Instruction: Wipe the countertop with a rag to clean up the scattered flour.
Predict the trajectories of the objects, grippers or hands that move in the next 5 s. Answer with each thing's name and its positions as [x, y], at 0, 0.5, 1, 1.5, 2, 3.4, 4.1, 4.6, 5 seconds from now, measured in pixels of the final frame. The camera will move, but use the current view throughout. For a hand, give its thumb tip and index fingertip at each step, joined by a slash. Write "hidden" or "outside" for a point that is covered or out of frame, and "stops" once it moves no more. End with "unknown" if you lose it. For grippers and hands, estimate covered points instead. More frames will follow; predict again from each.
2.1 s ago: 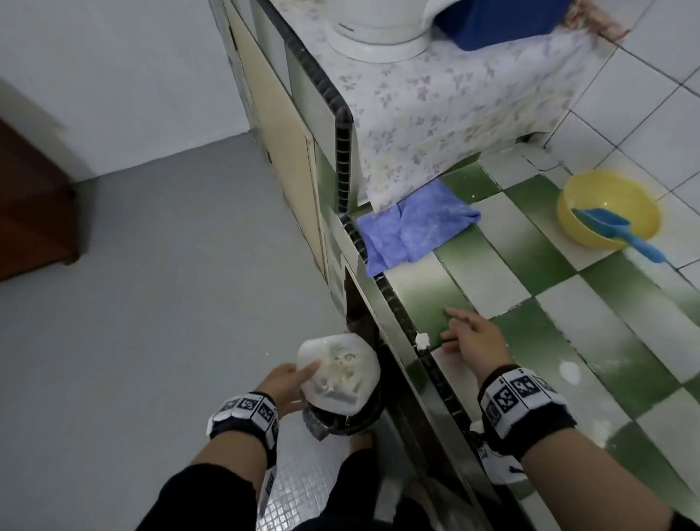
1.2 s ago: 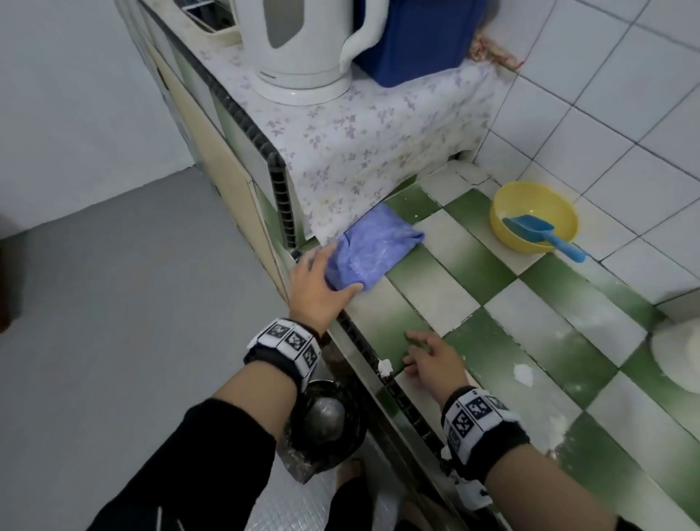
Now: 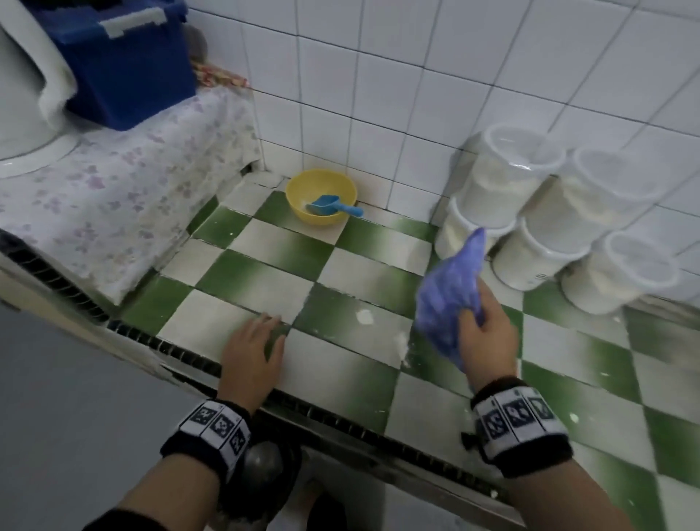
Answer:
purple-blue rag: [451, 298] [483, 349] [339, 343] [241, 383] [438, 307] [544, 433] [273, 425] [598, 456] [681, 480]
left hand: [283, 339]/[280, 326] [272, 345]/[264, 321] [241, 335]/[246, 317] [218, 320]/[231, 309] [219, 320]/[232, 308] [332, 378]/[338, 353] [260, 328]/[270, 309] [398, 378]/[404, 357] [422, 385]/[416, 358]
right hand: [456, 310]/[458, 278] [450, 371]/[463, 358] [318, 386]/[322, 348] [266, 413]/[245, 380] [403, 321]/[421, 297] [492, 435]/[516, 416] [271, 459]/[258, 448] [608, 505]/[628, 457] [636, 467]/[670, 455]

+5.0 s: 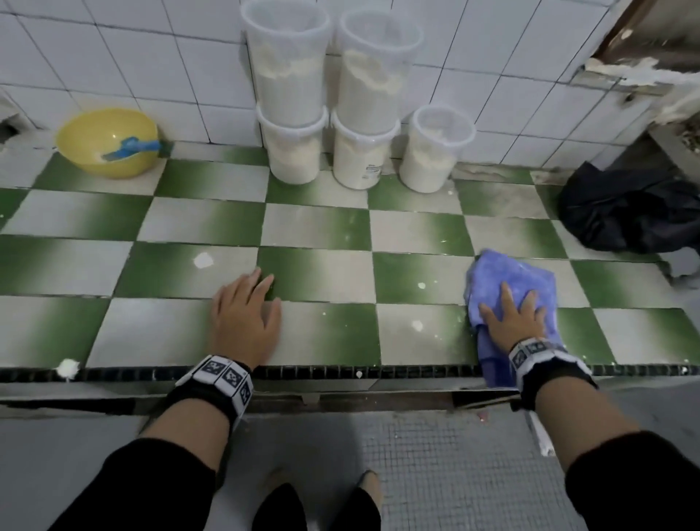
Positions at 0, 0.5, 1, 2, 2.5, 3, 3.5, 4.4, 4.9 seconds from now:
purple-blue rag: [512, 304] [351, 325] [570, 301] [288, 228] [125, 256] [210, 189] [65, 230] [60, 309] [102, 321]
left hand: [275, 306]/[269, 284] [273, 304]/[266, 284] [308, 297]/[292, 275] [259, 289]/[252, 268] [41, 298]/[42, 286] outside outside outside [62, 317]/[72, 275]
right hand: [478, 308]/[503, 289] [351, 361]/[340, 329] [545, 311]/[551, 296] [277, 249]/[275, 221] [142, 280]/[122, 251] [201, 206]/[197, 178] [51, 261]/[51, 230] [86, 318]/[60, 300] [130, 324]/[143, 294]

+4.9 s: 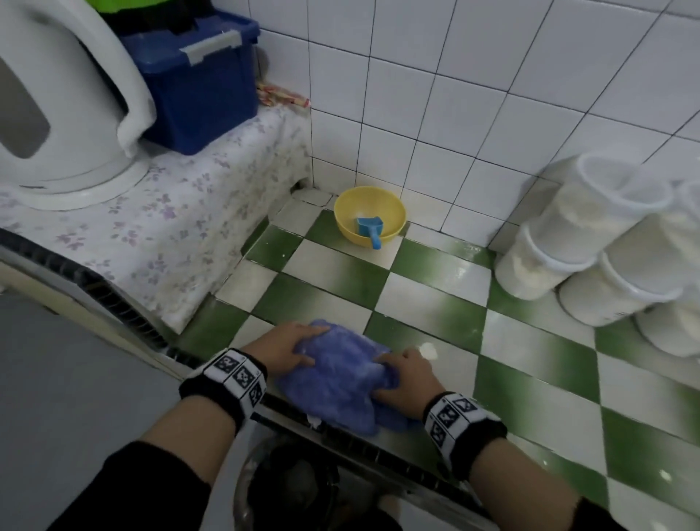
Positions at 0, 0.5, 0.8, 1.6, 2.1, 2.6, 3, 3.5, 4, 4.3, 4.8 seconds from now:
purple-blue rag: [340, 379] [358, 363] [349, 359] [351, 351] [298, 411] [318, 380] [319, 384] [334, 376] [324, 390] [331, 380] [295, 254]
left hand: [313, 363]/[323, 325] [318, 341]/[298, 313] [316, 356]/[311, 335] [319, 348]/[318, 311] [266, 405]/[278, 373] [280, 368]/[277, 327] [288, 372]/[292, 345] [303, 343]/[294, 356] [288, 359]/[282, 349] [295, 348]/[294, 355] [263, 222]/[270, 228]
right hand: [369, 397]/[374, 365] [413, 351]/[419, 337] [378, 353]/[396, 349] [366, 369]/[377, 314] [318, 430]/[315, 397] [350, 391]/[362, 357] [359, 386]/[362, 385] [369, 360]/[374, 369] [361, 388]/[361, 376] [367, 378]/[365, 362] [315, 250]/[317, 248]

